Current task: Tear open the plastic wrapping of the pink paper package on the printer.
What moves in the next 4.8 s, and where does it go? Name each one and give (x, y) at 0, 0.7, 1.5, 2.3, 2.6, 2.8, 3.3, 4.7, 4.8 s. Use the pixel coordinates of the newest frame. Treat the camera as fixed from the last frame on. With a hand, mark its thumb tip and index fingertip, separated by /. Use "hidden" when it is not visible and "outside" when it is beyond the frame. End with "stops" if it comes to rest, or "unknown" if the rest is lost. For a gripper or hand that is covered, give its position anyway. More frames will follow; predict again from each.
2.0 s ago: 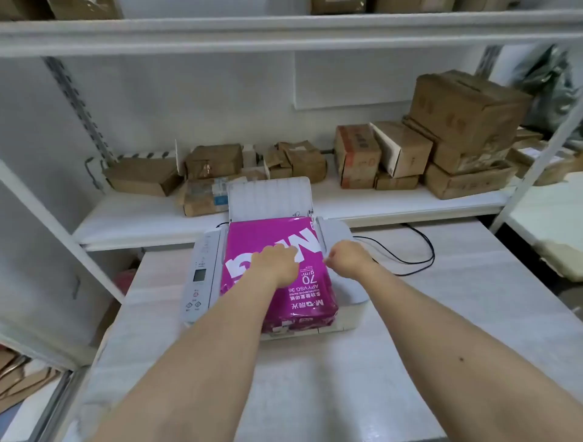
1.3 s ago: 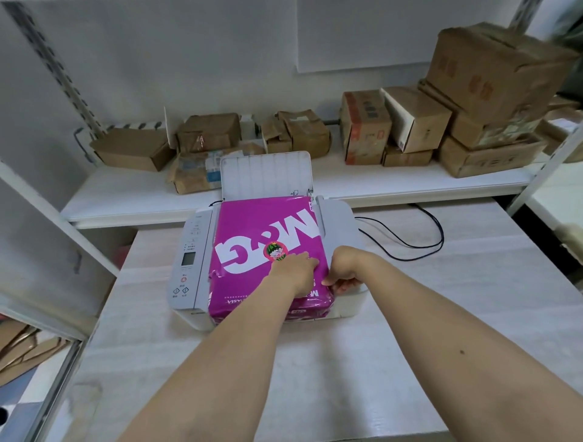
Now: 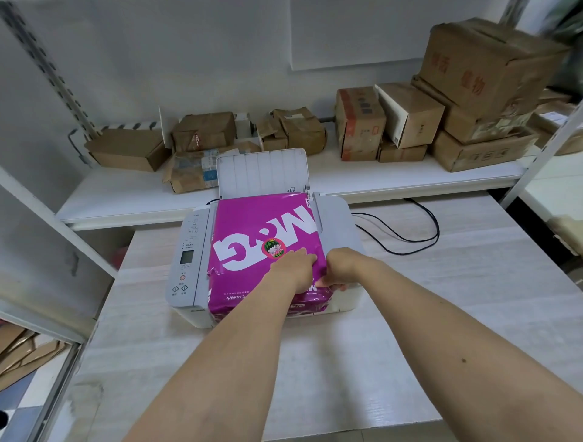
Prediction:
clear plastic strip: hidden hidden hidden (333, 292) (332, 291) (336, 301) (314, 320) (298, 316) (296, 317)
left hand: (300, 273)/(313, 258) (300, 270)/(312, 253) (298, 272)/(318, 251) (303, 279)/(317, 257) (300, 281)/(318, 260) (300, 280)/(318, 262) (302, 279)/(316, 265) (286, 336)/(291, 340) (280, 340)/(286, 342)
right hand: (317, 284)/(331, 286) (338, 280)/(336, 286) (344, 286)/(338, 290) (331, 295)/(334, 285) (340, 290)/(337, 293) (348, 308)/(352, 316) (321, 352)/(321, 355) (322, 294)/(316, 294) (322, 292)/(317, 292)

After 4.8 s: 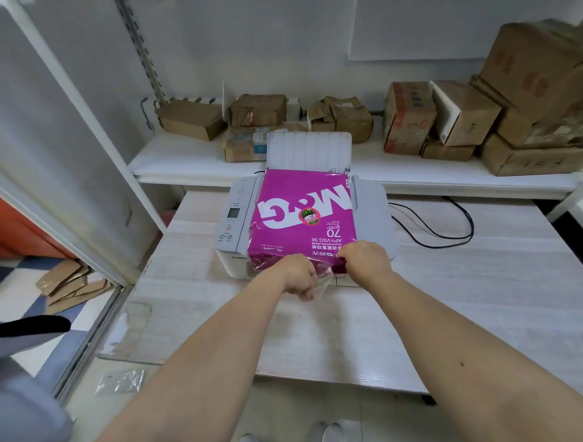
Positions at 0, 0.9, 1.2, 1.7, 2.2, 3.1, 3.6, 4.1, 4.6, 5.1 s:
clear plastic strip: (322, 279) (301, 276) (296, 274) (278, 273) (254, 271) (243, 273) (257, 275) (255, 276) (252, 261) (230, 261)
left hand: (307, 289)/(312, 292) (275, 285)/(301, 272) (259, 287)/(292, 270) (233, 290)/(266, 277) (194, 288)/(227, 277) (216, 239)/(212, 241) (270, 265)/(244, 249) (260, 272)/(244, 279) (245, 266)/(230, 267) (219, 259)/(207, 263)
right hand: (349, 258)/(344, 258) (320, 264)/(319, 245) (327, 258)/(322, 243) (327, 252)/(320, 244) (280, 283)/(297, 249) (269, 264)/(280, 248) (273, 261)/(279, 247) (269, 262)/(280, 249) (278, 251)/(278, 250) (274, 252)/(277, 251)

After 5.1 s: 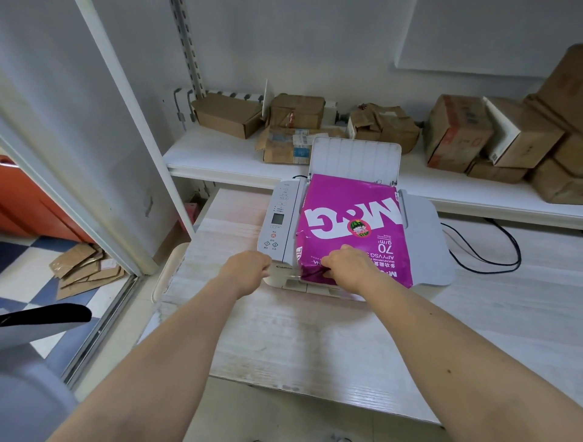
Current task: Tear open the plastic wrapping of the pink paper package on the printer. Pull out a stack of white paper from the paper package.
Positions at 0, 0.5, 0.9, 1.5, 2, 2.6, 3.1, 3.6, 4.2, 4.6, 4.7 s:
clear plastic strip: (278, 272) (267, 277) (255, 265) (262, 273) stops
left hand: (266, 268)/(257, 272) (267, 278)/(248, 268) (243, 250)/(241, 256) (339, 282)/(331, 283) (337, 278)/(335, 277) (333, 264)/(345, 256) (314, 272)/(325, 260) (321, 258)/(333, 242) stops
right hand: (324, 266)/(326, 265) (324, 286)/(339, 268) (351, 296)/(347, 287) (347, 306)/(348, 307) (369, 285)/(369, 284) (391, 273)/(375, 255) (393, 290)/(389, 283) (358, 300)/(352, 292) (361, 296)/(354, 291) (365, 300)/(357, 288) (364, 301)/(358, 291)

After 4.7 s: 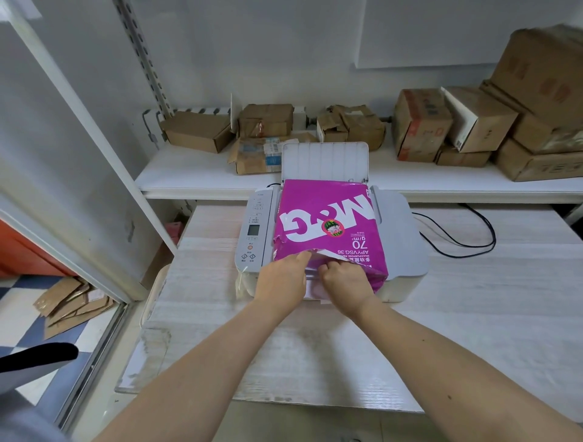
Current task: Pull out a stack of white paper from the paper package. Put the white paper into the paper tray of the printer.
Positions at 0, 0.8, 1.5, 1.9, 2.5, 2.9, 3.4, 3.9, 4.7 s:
pink paper package: (329, 231) (334, 233) (334, 227) (334, 227) (334, 228) (327, 273) stops
stack of white paper: hidden hidden (324, 269) (324, 281) (321, 289) (325, 297) (329, 325) (341, 339) (325, 201)
left hand: (299, 264)/(308, 247) (297, 318)/(300, 302) (281, 316)/(293, 295) (284, 321)/(290, 294) (288, 294)/(299, 282) (297, 296)/(297, 287) (299, 323)/(299, 323) (287, 337)/(294, 335) (280, 224)/(289, 213)
right hand: (344, 301)/(337, 292) (343, 293)/(334, 275) (349, 272)/(338, 254) (354, 274)/(349, 270) (374, 309)/(355, 293) (375, 326)/(358, 313) (342, 360)/(355, 360) (393, 315)/(393, 329) (367, 214)/(364, 200)

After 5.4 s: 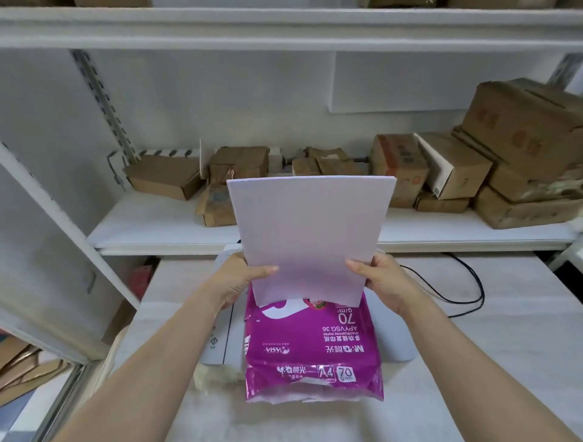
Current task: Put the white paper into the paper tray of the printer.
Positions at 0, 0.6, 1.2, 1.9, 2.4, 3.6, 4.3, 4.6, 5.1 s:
stack of white paper: (311, 241) (317, 230) (315, 231) (314, 141) (305, 171) (300, 187) (299, 197) (303, 201) (301, 206)
left hand: (278, 272)/(278, 255) (284, 262)/(285, 254) (287, 255)/(283, 252) (282, 168)/(272, 181) (273, 190)/(266, 202) (273, 203)/(270, 208) (272, 221)/(268, 226) (272, 228)/(263, 229) (264, 232)/(258, 236)
right hand: (346, 264)/(339, 252) (342, 263)/(337, 251) (352, 258)/(341, 252) (345, 167)/(343, 176) (330, 187)/(331, 192) (328, 199)/(329, 205) (328, 220)/(330, 221) (333, 230)/(339, 231) (336, 222)/(342, 227)

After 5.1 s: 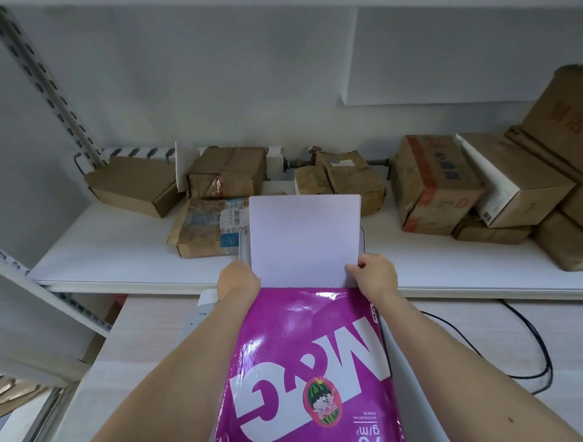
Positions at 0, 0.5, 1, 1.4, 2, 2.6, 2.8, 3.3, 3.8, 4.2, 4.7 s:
left hand: (254, 276)/(246, 279) (258, 265)/(251, 276) (259, 253)/(253, 256) (261, 264)/(252, 267) (280, 282)/(270, 301) (237, 295)/(243, 290) (227, 298)/(239, 290) (235, 296)/(237, 298) (232, 298)/(235, 297) (234, 300)/(247, 299) (234, 300)/(255, 302)
right hand: (352, 265)/(361, 275) (357, 257)/(357, 265) (356, 251)/(358, 251) (353, 258)/(356, 259) (330, 292)/(334, 298) (349, 288)/(350, 296) (370, 282)/(369, 288) (370, 287)/(366, 289) (369, 296)/(365, 291) stops

